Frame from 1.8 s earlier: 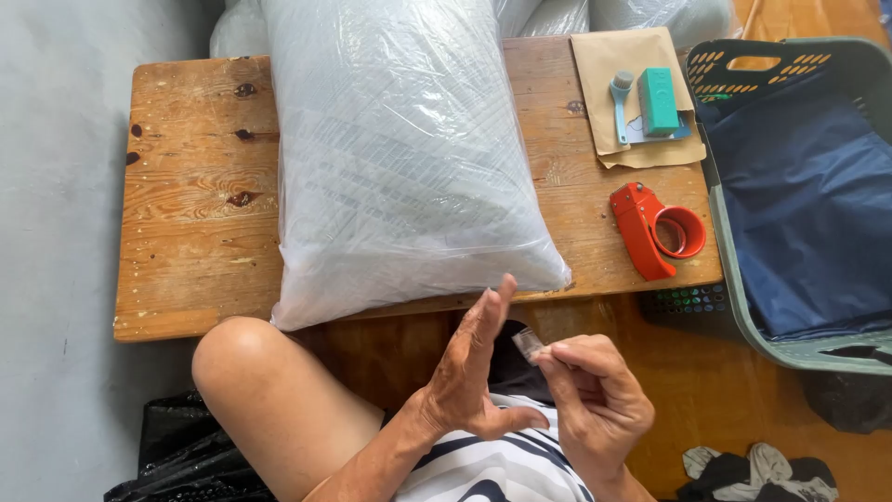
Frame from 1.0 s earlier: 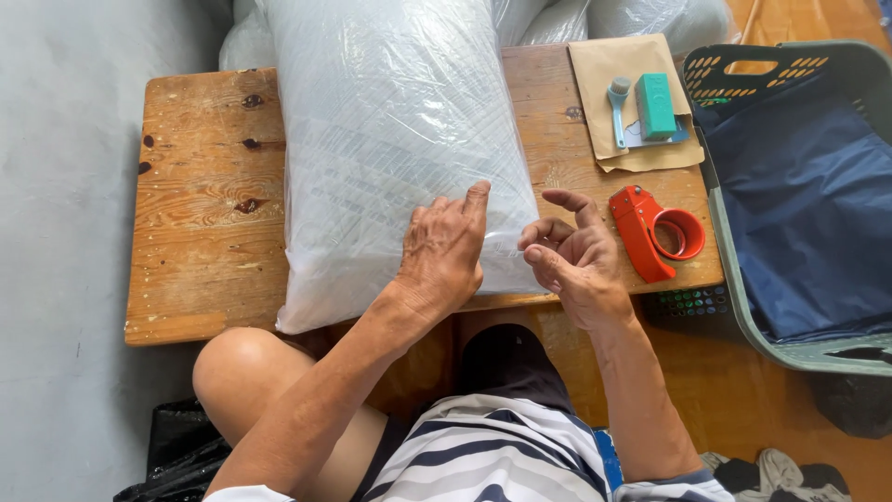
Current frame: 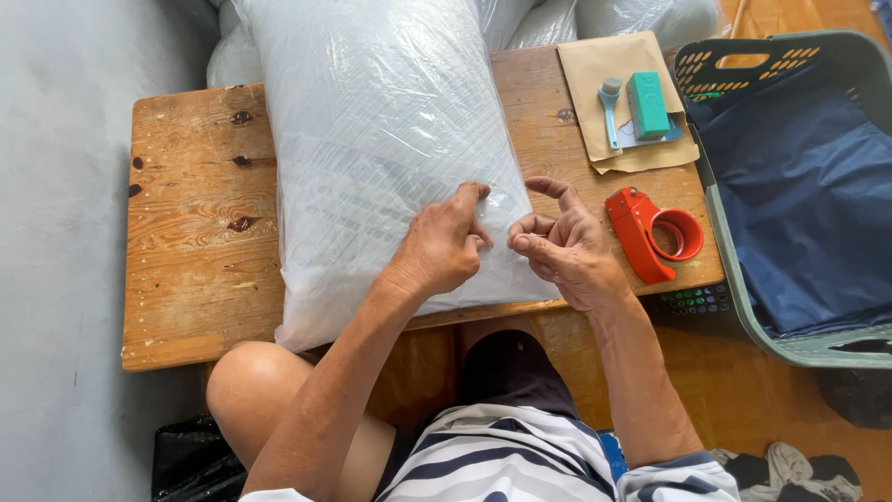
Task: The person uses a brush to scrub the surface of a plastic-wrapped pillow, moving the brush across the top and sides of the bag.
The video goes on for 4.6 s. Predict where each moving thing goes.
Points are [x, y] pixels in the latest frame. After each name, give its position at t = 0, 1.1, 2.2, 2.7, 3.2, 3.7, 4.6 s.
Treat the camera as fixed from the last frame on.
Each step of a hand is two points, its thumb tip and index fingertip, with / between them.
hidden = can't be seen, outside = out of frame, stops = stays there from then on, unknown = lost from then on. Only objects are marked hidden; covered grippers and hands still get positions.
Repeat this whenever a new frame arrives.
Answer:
small piece of clear tape: [502, 238] [492, 239] [491, 249] [492, 247] [491, 244] [485, 248] [476, 231]
left hand: [476, 240]/[486, 193] [483, 243]/[472, 185] [480, 251]/[490, 183] [483, 252]/[490, 186] [480, 246]/[479, 172] [476, 250]/[463, 176] [465, 237]/[426, 172]
right hand: [515, 241]/[530, 182] [499, 234]/[535, 179] [491, 250]/[525, 173] [495, 252]/[519, 176] [491, 243]/[508, 185] [489, 246]/[509, 198] [484, 226]/[524, 197]

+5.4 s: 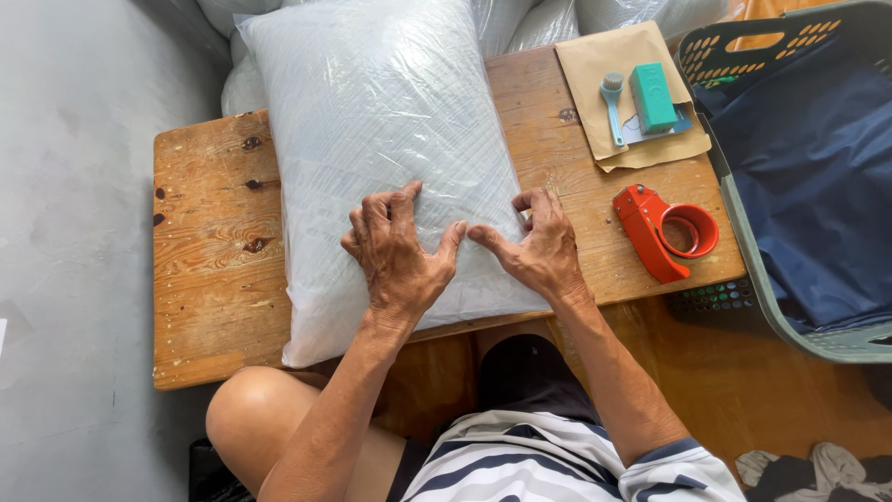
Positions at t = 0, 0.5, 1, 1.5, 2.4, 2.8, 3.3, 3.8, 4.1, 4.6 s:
left hand: [457, 229]/[420, 190] [461, 230]/[421, 192] [413, 211]/[406, 182] [419, 285]/[411, 266] [325, 277]/[292, 246] [333, 280]/[337, 280] [354, 294]/[365, 286] [431, 276]/[417, 258] [422, 284]/[411, 269] [418, 271]/[403, 270]
right hand: [472, 231]/[515, 209] [469, 289]/[511, 207] [502, 236]/[516, 209] [494, 228]/[518, 205] [418, 274]/[431, 261] [428, 268]/[439, 267] [437, 267]/[447, 264] [434, 265]/[445, 262] [428, 268]/[441, 268] [583, 208]/[603, 203]

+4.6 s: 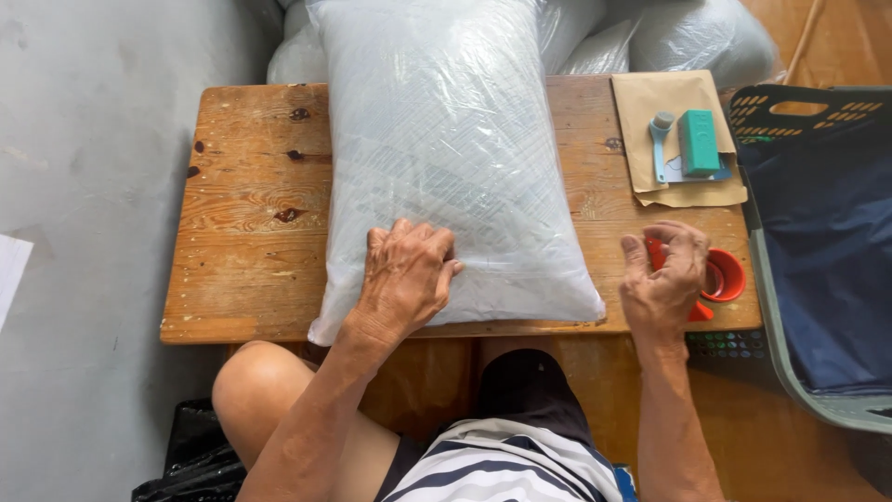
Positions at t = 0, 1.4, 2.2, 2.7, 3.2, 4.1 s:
plastic-wrapped white pillow: [443, 162] [454, 184] stops
red tape dispenser: [704, 276] [605, 393] [542, 410] [527, 413] stops
left hand: [458, 268]/[443, 264] [560, 327]/[544, 276] [508, 348]/[478, 331] [503, 360]/[479, 337] [484, 358]/[474, 335] [474, 358]/[463, 329]
right hand: [628, 234]/[649, 233] [613, 427]/[591, 399] [546, 442]/[539, 428] [531, 440]/[530, 434] [512, 461]/[518, 439] [510, 464]/[510, 436]

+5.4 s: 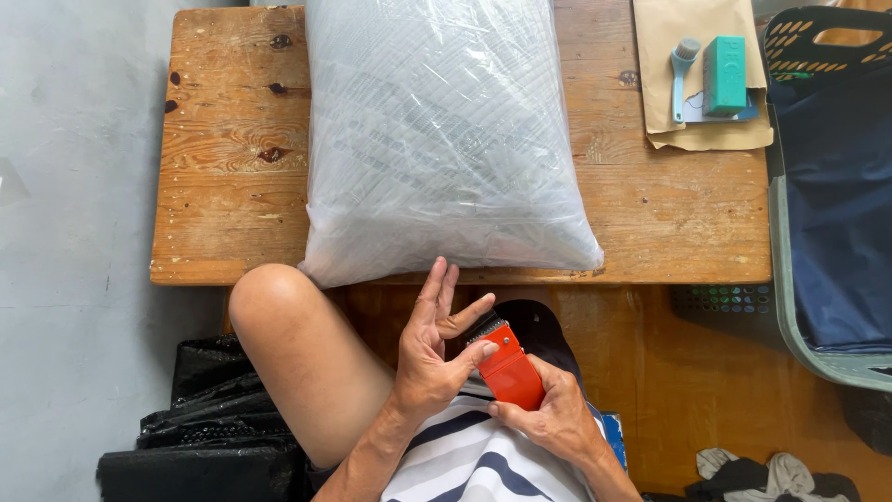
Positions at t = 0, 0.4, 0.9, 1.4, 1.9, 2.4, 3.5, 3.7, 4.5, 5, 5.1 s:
plastic-wrapped white pillow: [439, 114] [439, 114] [439, 114] [439, 114] [439, 114] [439, 114] [439, 114] [439, 114] [439, 114] [424, 93] [426, 94]
red tape dispenser: [507, 365] [506, 362] [505, 363] [509, 362] [532, 374] [707, 228] [700, 213] stops
small piece of clear tape: hidden hidden hidden hidden [533, 324] [527, 264] [515, 302] [507, 307] [516, 317] [494, 227] [480, 223]
left hand: [494, 342]/[441, 261] [493, 339]/[435, 259] [495, 342]/[437, 255] [494, 333]/[464, 272] [525, 333]/[530, 301] [454, 366]/[477, 244] [459, 422]/[466, 281] [474, 440]/[452, 289] [463, 276]/[420, 230] [434, 213]/[452, 165] [436, 210]/[451, 166]
right hand: [490, 407]/[498, 386] [490, 404]/[498, 383] [489, 403]/[495, 382] [486, 399]/[503, 390] [503, 409]/[517, 402] [663, 250]/[705, 257] [524, 308]/[527, 299] [518, 312]/[521, 304] [550, 331]/[596, 302] [510, 237]/[549, 183] [498, 228]/[534, 178]

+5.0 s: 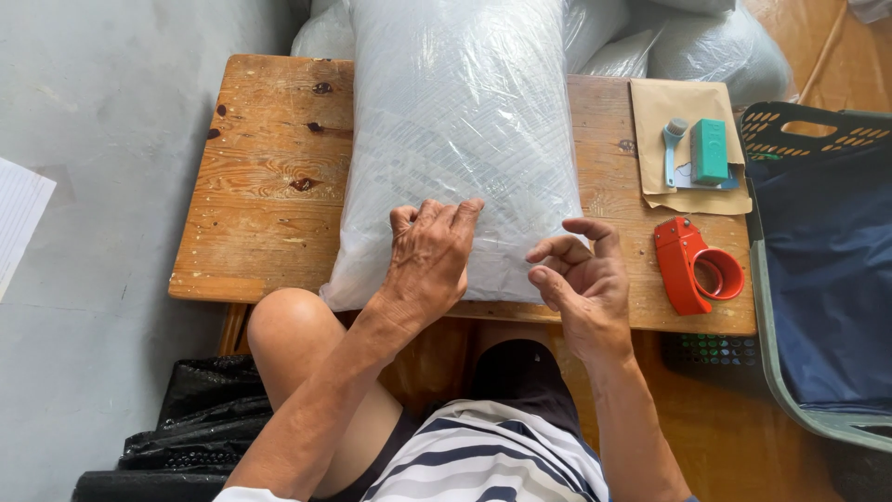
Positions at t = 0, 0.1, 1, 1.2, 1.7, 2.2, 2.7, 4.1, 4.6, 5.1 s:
small piece of clear tape: [519, 262] [505, 258] [480, 238] [482, 241] [479, 239] [481, 243] [481, 241] [469, 231] hidden hidden
left hand: [459, 248]/[481, 207] [461, 245]/[480, 207] [457, 240]/[467, 200] [469, 247]/[464, 195] [475, 245]/[452, 180] [472, 247]/[447, 146] [470, 240]/[452, 153] [466, 230]/[434, 157] [446, 188]/[420, 157] [465, 227]/[433, 160]
right hand: [533, 272]/[569, 228] [521, 263]/[555, 222] [496, 235]/[529, 199] [494, 236]/[525, 202] [489, 239]/[529, 203] [487, 245]/[518, 189] [493, 245]/[516, 196] [478, 227]/[517, 198] [460, 220]/[519, 180] [476, 211]/[522, 180]

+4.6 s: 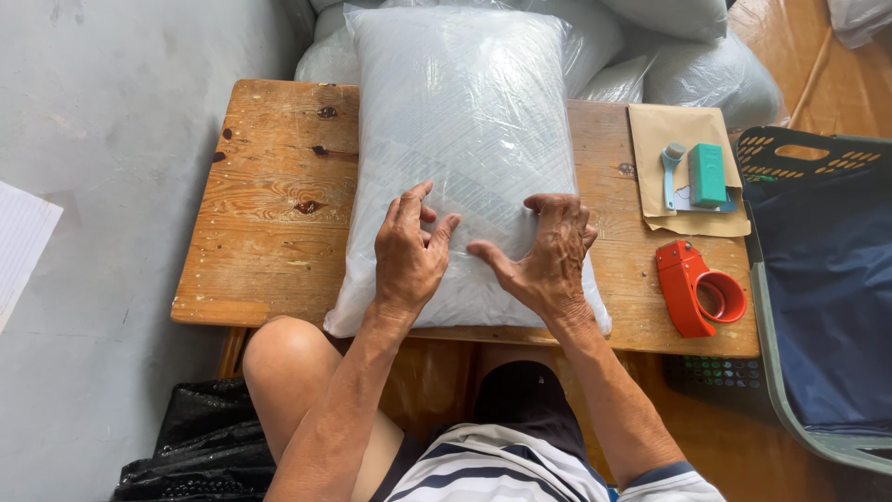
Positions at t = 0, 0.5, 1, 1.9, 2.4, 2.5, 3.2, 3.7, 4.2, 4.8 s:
plastic-wrapped white pillow: [464, 167] [463, 166] [465, 166] [461, 177] [465, 161] [464, 158] [470, 164] [459, 189] [464, 185] [469, 182]
red tape dispenser: [697, 289] [697, 289] [697, 289] [697, 289] [698, 280] [704, 282] [762, 270] stops
left hand: [455, 216]/[430, 185] [474, 253]/[443, 188] [468, 250]/[441, 189] [432, 224]/[358, 214] [495, 259]/[402, 220] [507, 261]/[413, 220] [313, 160]/[266, 157] [355, 232]/[273, 124] [401, 270]/[366, 137] [438, 263]/[376, 145]
right hand: [470, 248]/[528, 209] [485, 239]/[530, 208] [469, 287]/[524, 214] [552, 232]/[582, 186] [673, 308]/[700, 301] [672, 307]/[700, 309] [662, 201]/[641, 208] [635, 162]/[640, 163] [455, 174]/[506, 111] [699, 176]/[722, 176]

